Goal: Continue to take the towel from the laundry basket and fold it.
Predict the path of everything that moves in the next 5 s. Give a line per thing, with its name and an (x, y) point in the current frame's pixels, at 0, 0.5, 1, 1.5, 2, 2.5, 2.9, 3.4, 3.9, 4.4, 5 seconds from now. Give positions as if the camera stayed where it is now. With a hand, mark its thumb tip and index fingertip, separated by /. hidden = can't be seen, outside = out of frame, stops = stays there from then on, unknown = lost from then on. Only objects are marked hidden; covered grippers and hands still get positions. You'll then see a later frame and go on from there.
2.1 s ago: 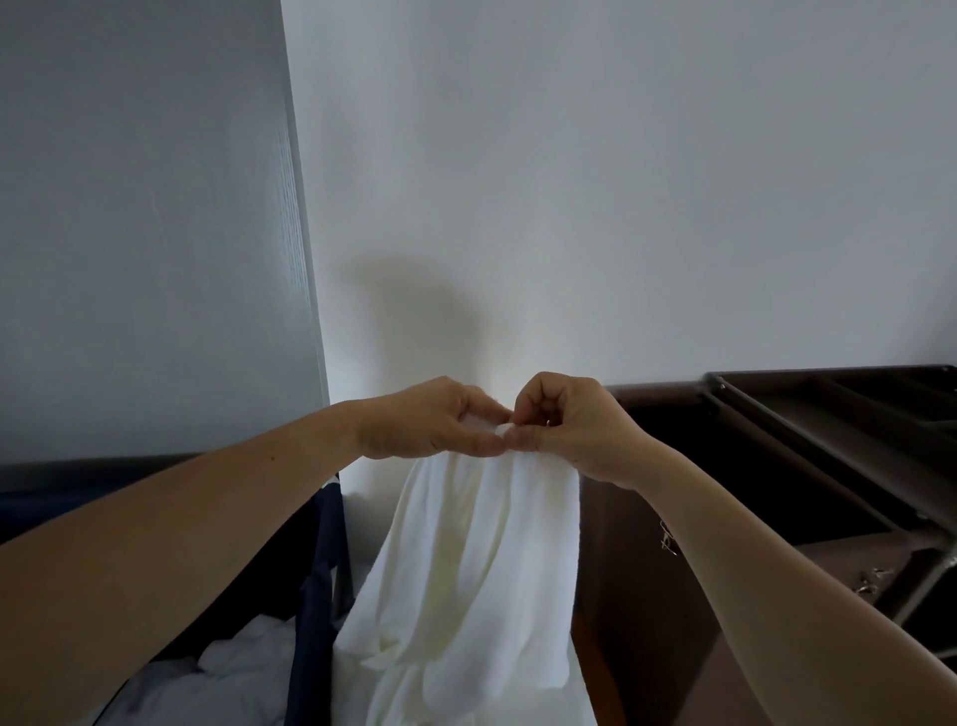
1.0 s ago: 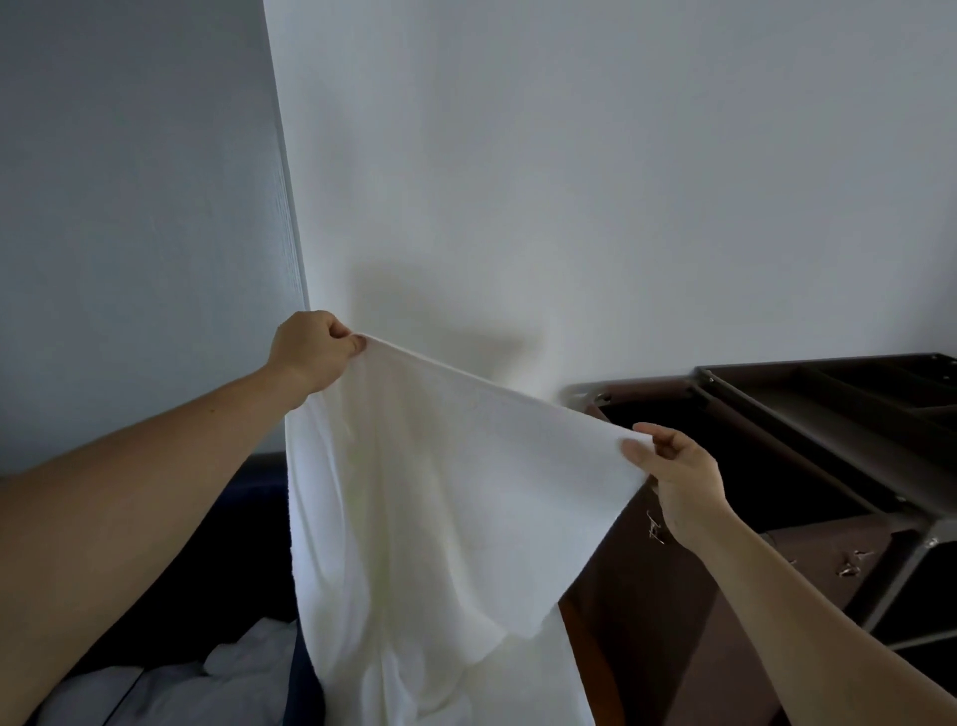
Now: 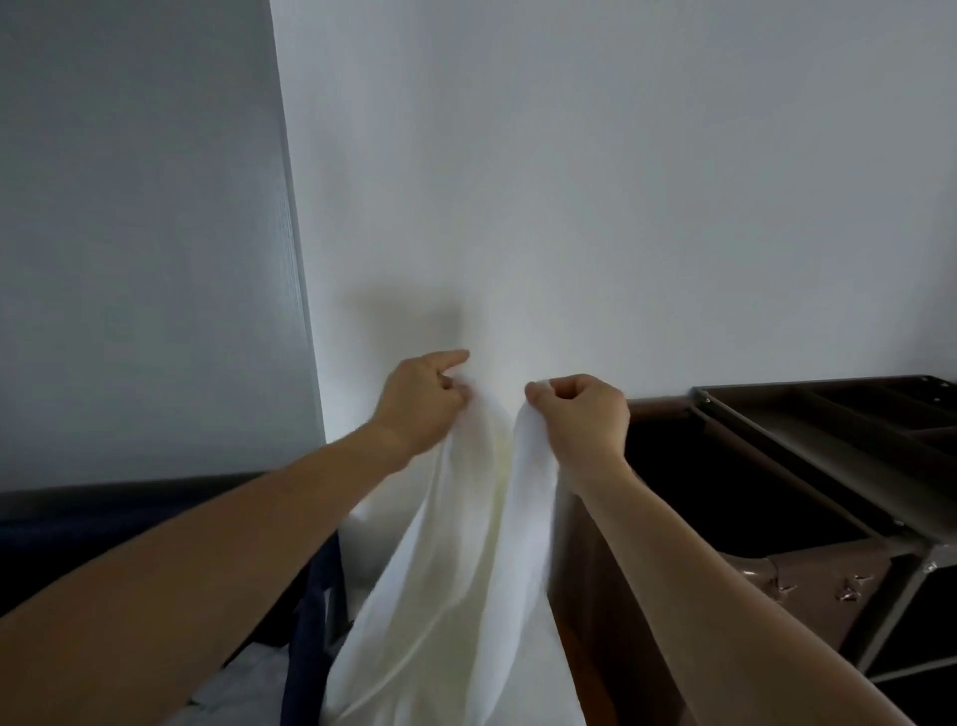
white towel: (464, 569) (465, 598) (452, 578) (410, 521) (415, 526) (424, 387) (443, 372) (459, 374) (432, 391) (452, 397) (471, 382)
left hand: (462, 386)/(466, 351) (474, 407)/(483, 420) (465, 400)/(467, 391) (381, 322)/(404, 293) (307, 349)/(320, 329) (255, 174)/(260, 147) (239, 166)/(241, 148) (262, 166)/(262, 144) (255, 156)/(251, 155) (263, 173)/(259, 175) (298, 178)/(295, 173)
right hand: (533, 382)/(539, 396) (494, 406)/(483, 436) (503, 386)/(468, 401) (502, 509)/(504, 459) (547, 471)/(558, 468) (582, 228)/(587, 235) (579, 140)/(582, 136) (621, 136)/(620, 109) (611, 160)/(617, 171) (610, 171)/(612, 186) (597, 186)/(601, 197)

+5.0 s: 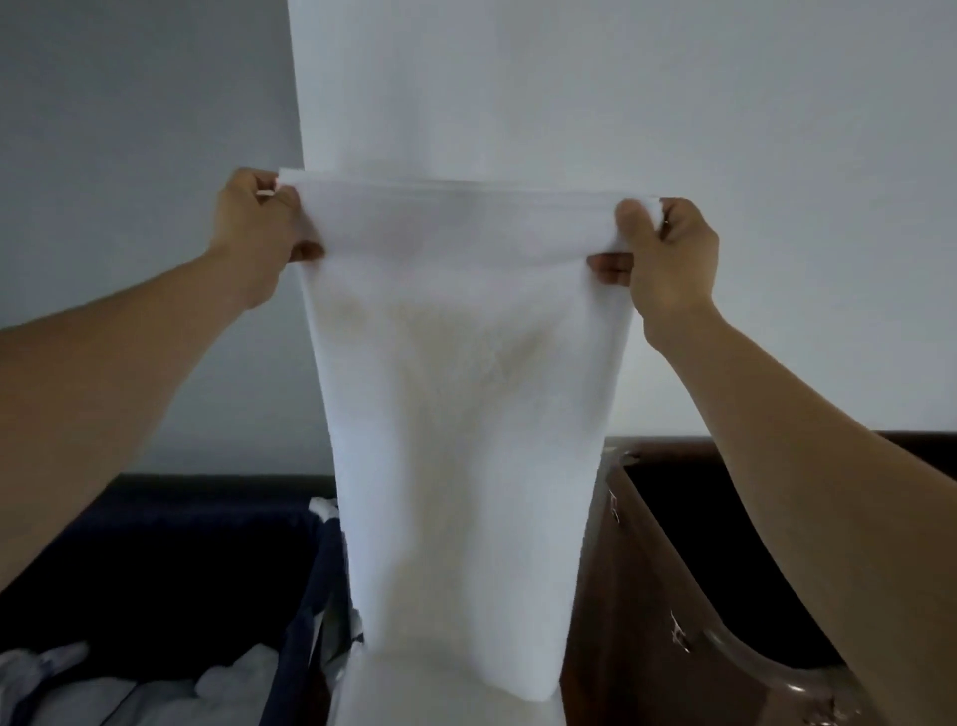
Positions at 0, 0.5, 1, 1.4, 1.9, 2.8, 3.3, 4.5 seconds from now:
white towel: (464, 427) (409, 558) outside (430, 626) (456, 430) outside outside outside
left hand: (289, 190)/(283, 185) (174, 393)/(159, 385) (104, 531)/(103, 532) (243, 393)/(241, 390) (208, 212)/(196, 203) outside (336, 702)/(334, 708) outside
right hand: (624, 207)/(629, 220) (618, 400)/(623, 413) (667, 592)/(672, 609) (619, 413)/(616, 425) (680, 224)/(688, 238) outside (560, 704)/(566, 718) (546, 716)/(576, 712)

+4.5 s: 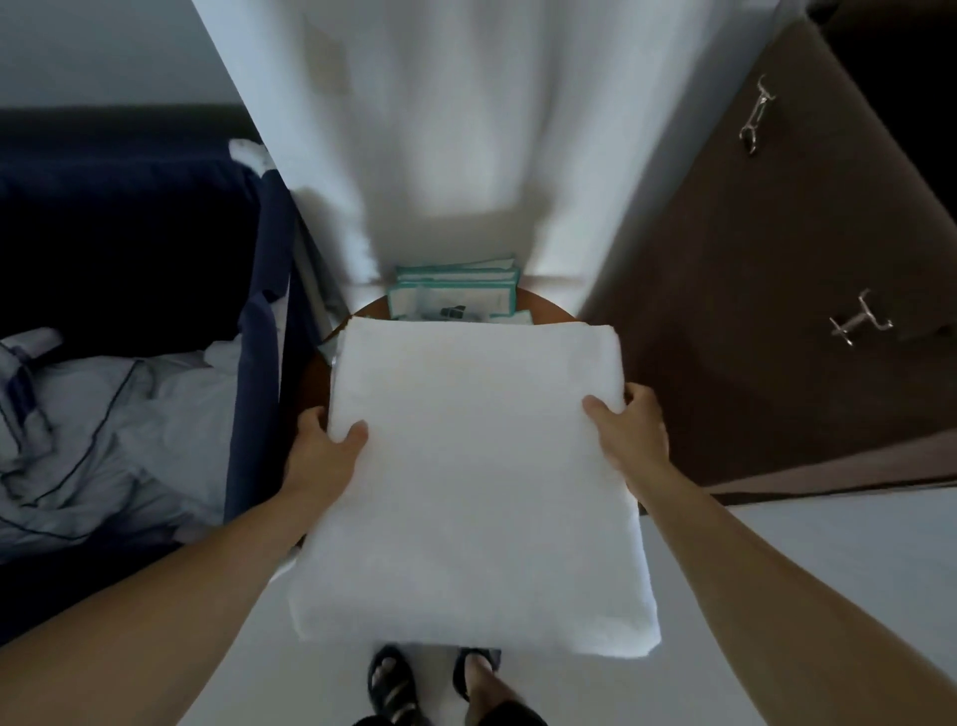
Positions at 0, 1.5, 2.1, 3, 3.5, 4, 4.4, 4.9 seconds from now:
white towel: (478, 479) (480, 473) (480, 455) (472, 441) (472, 462) (474, 469) (484, 429) (484, 429)
left hand: (360, 420)/(321, 410) (345, 577)/(324, 585) (344, 518)/(346, 501) (329, 534)/(314, 528) (329, 577)/(297, 531) (340, 583)/(310, 520) (422, 578)/(399, 502) (407, 510)/(388, 437)
right hand: (586, 396)/(619, 388) (597, 554)/(628, 571) (608, 514)/(623, 517) (608, 505)/(623, 505) (618, 535)/(624, 543) (607, 536)/(641, 510) (521, 555)/(556, 496) (497, 538)/(530, 465)

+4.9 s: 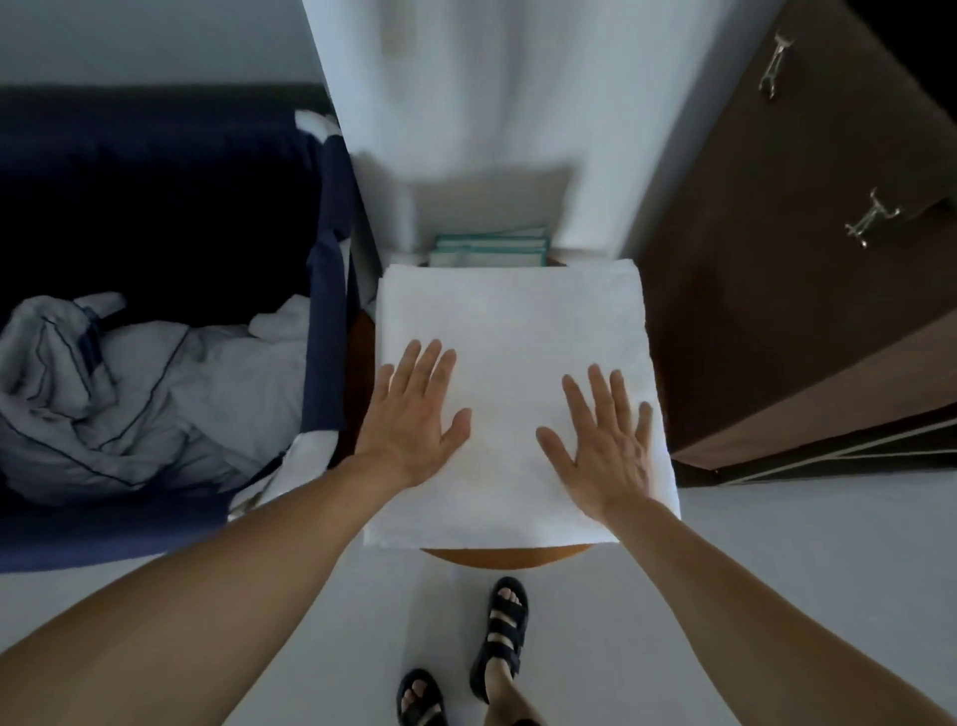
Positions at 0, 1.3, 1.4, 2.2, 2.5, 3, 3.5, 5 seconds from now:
white towel: (257, 374) (257, 374) (257, 374) (121, 283) (66, 183) outside outside (582, 243)
left hand: (464, 404)/(444, 347) (211, 356)/(201, 346) (222, 365)/(214, 355) (185, 282)/(181, 196) (131, 110)/(120, 73) unknown
right hand: (547, 425)/(572, 371) (246, 396)/(280, 348) (254, 409)/(283, 357) (144, 235)/(113, 208) outside outside unknown

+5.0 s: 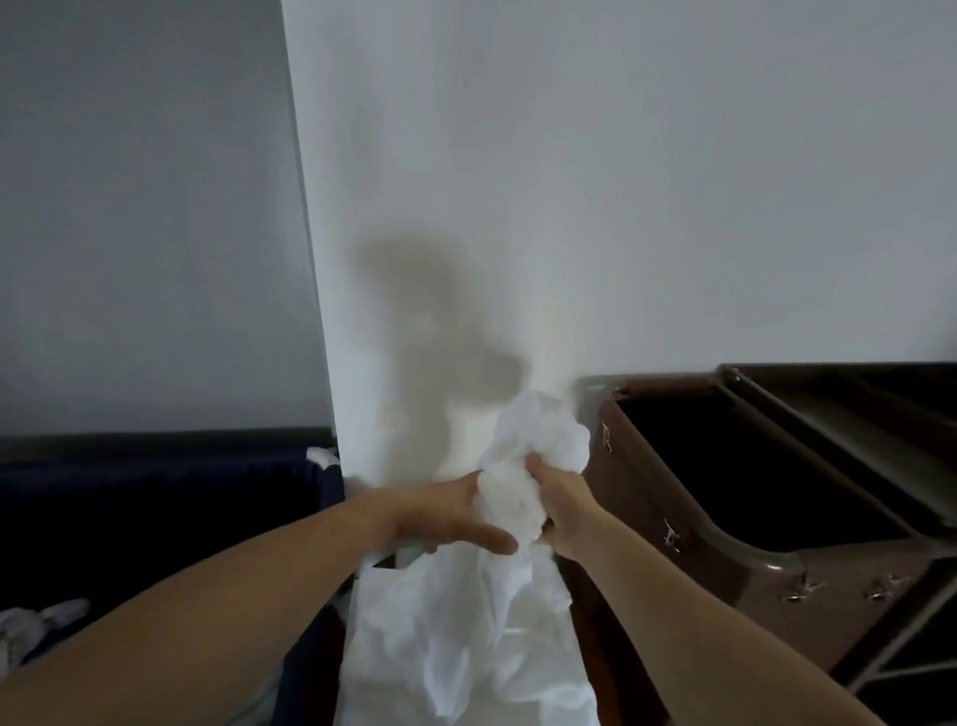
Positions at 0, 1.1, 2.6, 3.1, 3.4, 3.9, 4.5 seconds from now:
white towel: (486, 584) (448, 561) (502, 568) (466, 575) (477, 551) (437, 560) (460, 528)
left hand: (518, 554)/(525, 486) (477, 353)/(469, 368) (497, 376)/(499, 399) (481, 384)/(484, 407) (477, 409)/(459, 414) (482, 395)/(484, 396) (484, 365)/(483, 366)
right hand: (525, 456)/(514, 475) (526, 419)/(530, 423) (577, 394)/(603, 412) (550, 442)/(563, 413) (573, 355)/(563, 355) (475, 460)/(489, 426) (495, 398)/(506, 376)

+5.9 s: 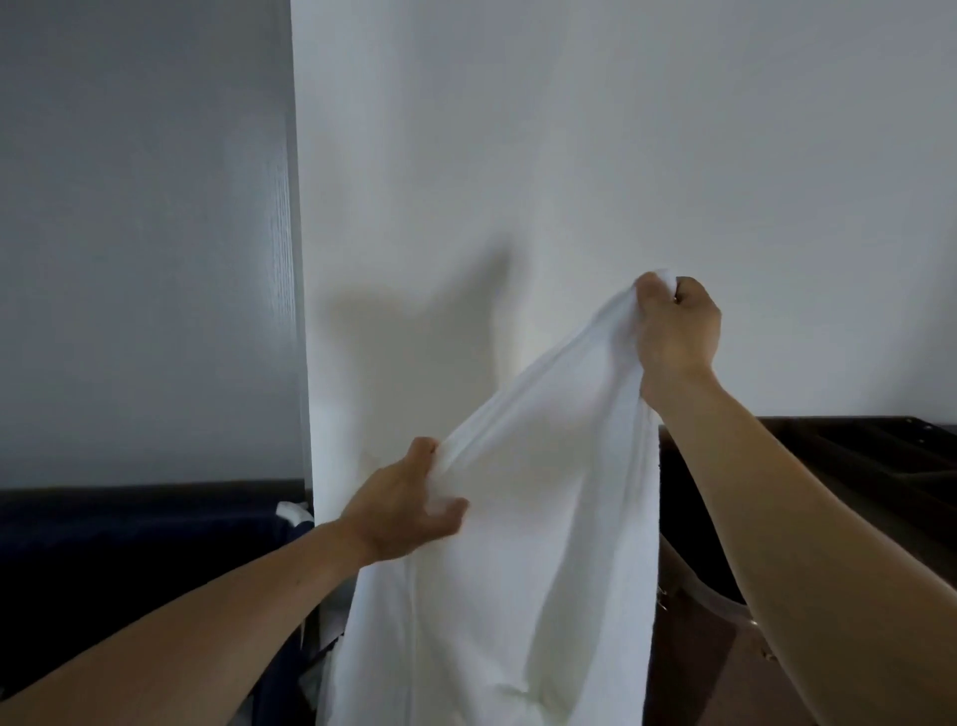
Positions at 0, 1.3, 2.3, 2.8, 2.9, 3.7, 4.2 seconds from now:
white towel: (523, 546) (488, 517) (508, 487) (481, 551) (476, 564) (505, 528) (529, 547)
left hand: (459, 500)/(435, 467) (410, 421)/(405, 433) (400, 440)/(385, 440) (490, 386)/(475, 404) (491, 402)/(505, 415) (447, 392)/(438, 397) (438, 437)/(426, 448)
right hand: (651, 286)/(674, 313) (549, 264)/(562, 296) (616, 225)/(638, 267) (541, 387)/(544, 389) (514, 422)/(504, 421) (572, 358)/(581, 367) (602, 366)/(629, 391)

